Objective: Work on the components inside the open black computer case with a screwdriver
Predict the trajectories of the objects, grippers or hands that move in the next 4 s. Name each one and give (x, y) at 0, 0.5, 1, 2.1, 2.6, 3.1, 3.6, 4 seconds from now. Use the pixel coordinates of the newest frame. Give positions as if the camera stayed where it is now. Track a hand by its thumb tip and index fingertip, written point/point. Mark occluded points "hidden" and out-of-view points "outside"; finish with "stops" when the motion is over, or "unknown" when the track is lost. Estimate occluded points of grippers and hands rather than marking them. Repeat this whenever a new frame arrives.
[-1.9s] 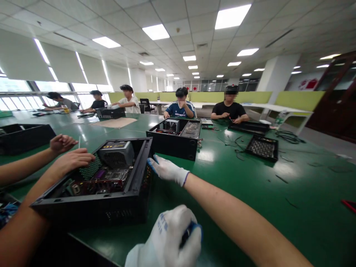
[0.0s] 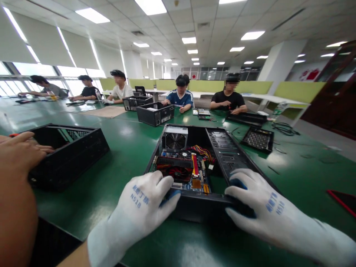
large black computer case with blue motherboard: (197, 171) (216, 208) (216, 213) (217, 227) stops
black CPU fan with white hub: (184, 155) (184, 155) (184, 155) (212, 166) stops
left hand: (176, 194)/(170, 191) outside outside unknown

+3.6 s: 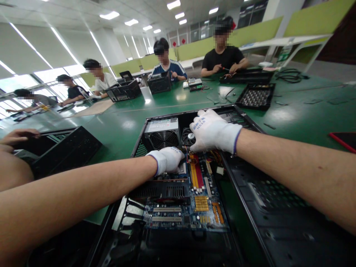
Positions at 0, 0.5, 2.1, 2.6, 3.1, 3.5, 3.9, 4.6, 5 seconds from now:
large black computer case with blue motherboard: (200, 193) (200, 193) (186, 182) (124, 181) (97, 161) (63, 151) stops
black computer case with green motherboard: (160, 83) (160, 83) (160, 83) (160, 83) (160, 83) (160, 83) (168, 102) (171, 107) (174, 126)
black CPU fan with white hub: (191, 137) (190, 137) (165, 153) (165, 153) (165, 153) hidden hidden hidden hidden
left hand: (177, 173)/(181, 163) (179, 175)/(182, 163) (153, 243)/(151, 235) (110, 222)/(115, 220) (150, 207)/(150, 203) (170, 169)/(169, 170) (178, 177)/(176, 176) (176, 177)/(173, 175) (168, 172)/(168, 173)

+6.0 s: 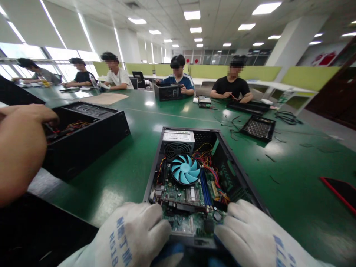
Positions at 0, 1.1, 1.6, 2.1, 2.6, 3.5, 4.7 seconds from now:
black computer case with green motherboard: (197, 189) (197, 211) (198, 211) (201, 211) (202, 210) (201, 208) (197, 205)
turquoise CPU fan: (185, 169) (184, 174) (207, 160) (206, 159) (205, 159) (203, 157) (213, 156)
left hand: (178, 245)/(162, 240) (173, 263)/(159, 264) (173, 264)/(158, 266) (172, 261)/(162, 264) (172, 262)/(158, 266) (171, 262)/(157, 263) (184, 190)/(190, 179)
right hand: (215, 247)/(213, 239) (190, 188)/(185, 189) (207, 175)/(212, 175) (208, 166)/(210, 164) (203, 165)/(207, 164) (205, 167)/(206, 159) (216, 167)/(216, 161)

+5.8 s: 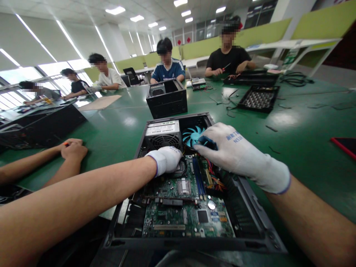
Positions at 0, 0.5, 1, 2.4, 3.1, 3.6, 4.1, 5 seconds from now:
black computer case with green motherboard: (189, 187) (189, 187) (189, 187) (189, 187) (189, 187) (181, 179) (115, 155) (62, 152)
turquoise CPU fan: (195, 137) (194, 137) (194, 137) (195, 137) (196, 137) (43, 151) stops
left hand: (177, 169)/(178, 161) (175, 169)/(178, 161) (177, 169)/(179, 162) (178, 172)/(179, 162) (181, 176)/(182, 158) (174, 179)/(168, 175) (179, 202)/(178, 193) (186, 178)/(181, 176)
right hand: (194, 147)/(200, 144) (194, 147)/(201, 144) (194, 146)/(201, 145) (195, 146)/(202, 145) (200, 144)/(204, 131) (220, 162)/(221, 142) (129, 137)/(138, 125) (168, 106)/(170, 97)

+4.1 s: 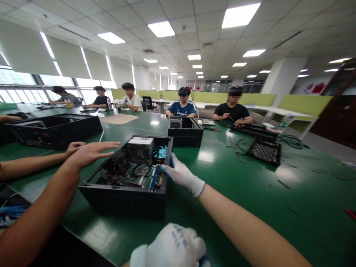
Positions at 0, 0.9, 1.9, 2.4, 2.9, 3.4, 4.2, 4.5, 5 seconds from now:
black computer case with green motherboard: (133, 177) (85, 161) stops
black computer case with dark motherboard: (185, 133) (182, 132) (191, 149) (206, 172) (215, 198) (220, 222) (224, 228) stops
dark CPU fan with orange logo: hidden hidden hidden (192, 164) (192, 164) (192, 164) (191, 196) (208, 190) (215, 183)
left hand: (208, 255)/(204, 241) (204, 222)/(198, 218) (200, 215)/(195, 212) (200, 197)/(194, 203) (206, 229)/(195, 236) outside stops
right hand: (161, 164)/(165, 152) (187, 140)/(189, 132) (189, 150)/(195, 149) (215, 202)/(223, 199) (242, 260)/(238, 242) outside (199, 212)/(198, 211) (217, 208)/(216, 206) (218, 185)/(217, 184)

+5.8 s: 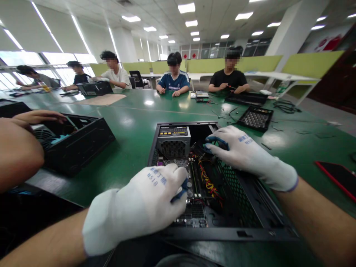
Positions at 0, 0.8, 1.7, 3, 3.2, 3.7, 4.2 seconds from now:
left hand: (181, 188)/(181, 188) (174, 176)/(183, 165) (178, 172)/(180, 166) (177, 172)/(180, 166) (178, 173)/(180, 166) (175, 177)/(180, 170) (197, 166)/(192, 159)
right hand: (207, 145)/(207, 141) (213, 150)/(211, 147) (215, 151)/(212, 149) (215, 151)/(212, 149) (215, 151)/(212, 150) (215, 150)/(213, 151) (238, 170)/(238, 146)

